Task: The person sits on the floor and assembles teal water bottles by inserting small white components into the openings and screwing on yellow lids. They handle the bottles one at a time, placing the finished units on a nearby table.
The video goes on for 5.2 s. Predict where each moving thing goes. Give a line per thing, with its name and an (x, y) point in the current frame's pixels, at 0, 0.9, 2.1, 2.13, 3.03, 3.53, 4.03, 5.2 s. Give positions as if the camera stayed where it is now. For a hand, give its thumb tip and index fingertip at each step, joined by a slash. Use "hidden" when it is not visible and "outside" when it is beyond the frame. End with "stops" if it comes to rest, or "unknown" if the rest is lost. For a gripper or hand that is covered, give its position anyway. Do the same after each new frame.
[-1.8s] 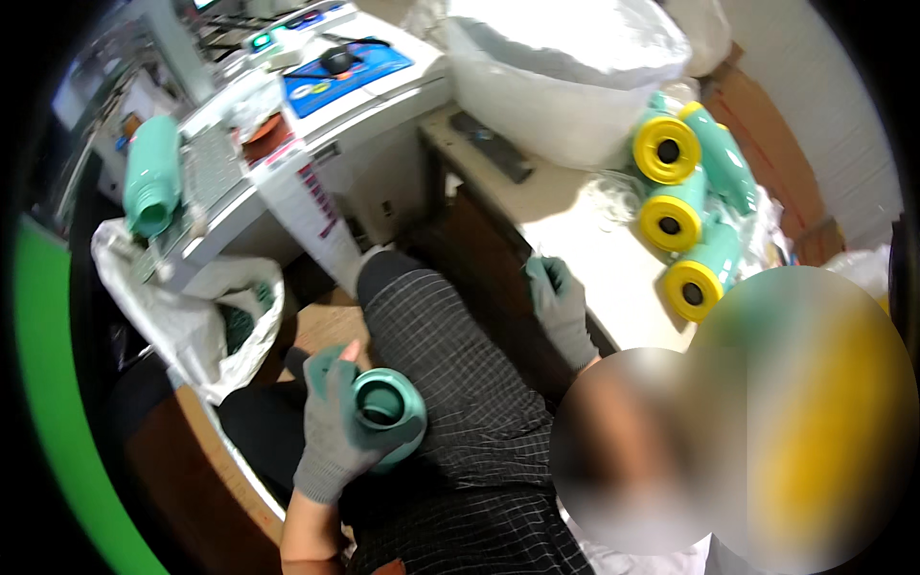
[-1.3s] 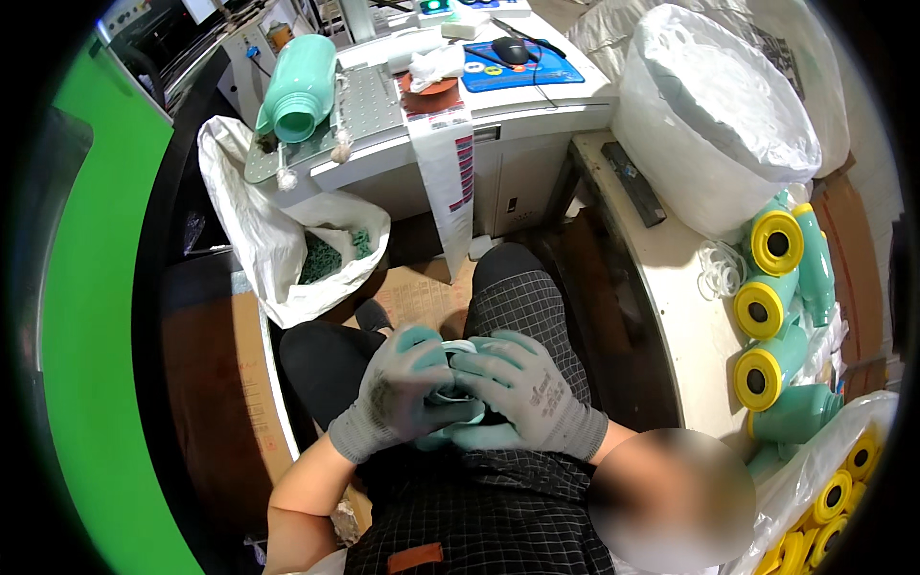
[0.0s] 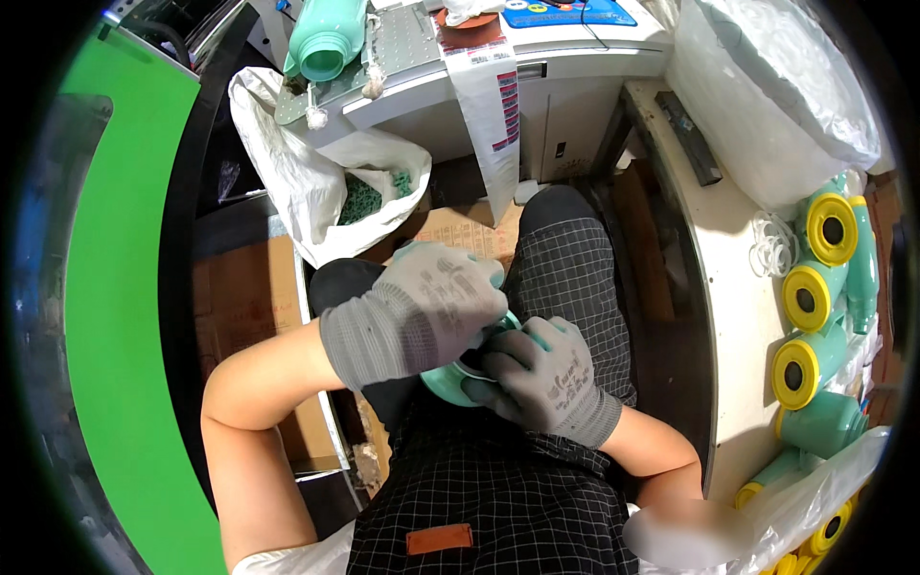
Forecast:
teal bottle with handle: (463, 371) (626, 239) (614, 246) (615, 244) (635, 207) (528, 33) (316, 30) (326, 30)
teal bottle with handle: (328, 32) (328, 32) (328, 32) (328, 32) (328, 32) (262, 158) (396, 343) (442, 351)
red and white barcode sticker: hidden hidden (518, 162) (528, 173) (627, 155) outside hidden hidden
left hand: (466, 330)/(474, 311) (475, 81)/(454, 69) (503, 164)/(501, 157) (514, 176)/(513, 171) (366, 105)/(336, 68) (347, 230)/(256, 208) (436, 344)/(401, 277) (438, 362)/(412, 285)
right hand: (477, 391)/(496, 369) (648, 349)/(699, 302) (609, 355)/(678, 309) (608, 355)/(679, 310) (670, 304)/(709, 261) (580, 106)/(633, 48) (326, 91)/(308, 48) (379, 147)/(354, 92)

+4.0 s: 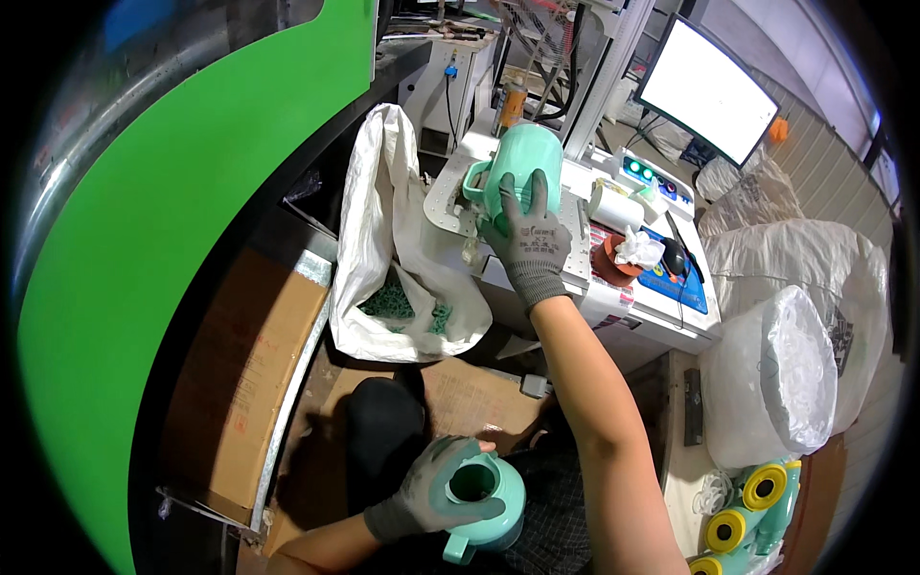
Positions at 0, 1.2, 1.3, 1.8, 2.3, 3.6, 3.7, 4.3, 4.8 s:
teal bottle with handle: (484, 506) (527, 525) (527, 534) (557, 544) (536, 543) (506, 487) (512, 497) (553, 515) (581, 551)
yellow screw lid: hidden hidden hidden hidden hidden (625, 501) (627, 512) (617, 518) (626, 574)
left hand: (498, 511)/(488, 447) (499, 526)/(493, 458) (496, 523)/(498, 451) (536, 521)/(558, 464) (539, 544)/(566, 487) (426, 436)/(446, 438) (441, 449)/(459, 448) (428, 444)/(452, 450) (467, 461)/(483, 462)
right hand: (487, 227)/(507, 179) (525, 332)/(548, 281) (590, 378)/(631, 331) unknown

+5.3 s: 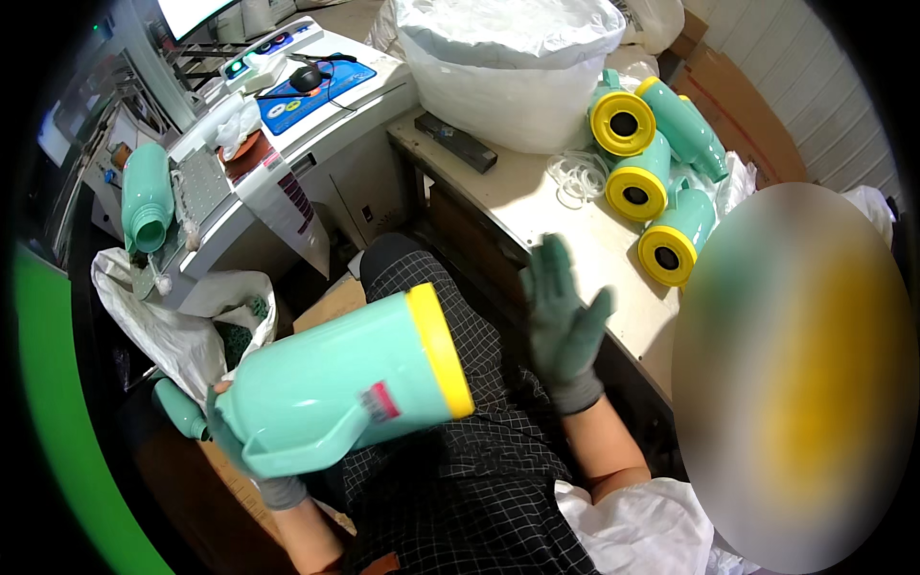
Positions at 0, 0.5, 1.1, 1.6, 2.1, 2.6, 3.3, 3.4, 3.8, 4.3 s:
teal bottle with handle: (342, 382) (386, 407) (395, 394) (414, 410) (364, 416) (388, 378) (721, 179) (710, 180) hidden hidden
yellow screw lid: (441, 349) (521, 393) (523, 383) (528, 409) (470, 412) (488, 361) (710, 216) (715, 207) hidden hidden
left hand: (233, 398)/(245, 373) (252, 405)/(270, 372) (234, 411)/(228, 355) (295, 412)/(284, 361) (237, 421)/(246, 380) (271, 396)/(266, 363) (324, 379)/(327, 315) (321, 371)/(331, 315) (339, 359)/(351, 336) (350, 372)/(359, 354)
right hand: (605, 291)/(542, 242) (602, 276)/(534, 235) (591, 283)/(533, 254) (596, 288)/(528, 250) (604, 310)/(546, 272) (529, 335)/(493, 310) (739, 215)/(732, 203) (737, 216)/(730, 212) (615, 398)/(640, 390) (601, 448)/(613, 453)

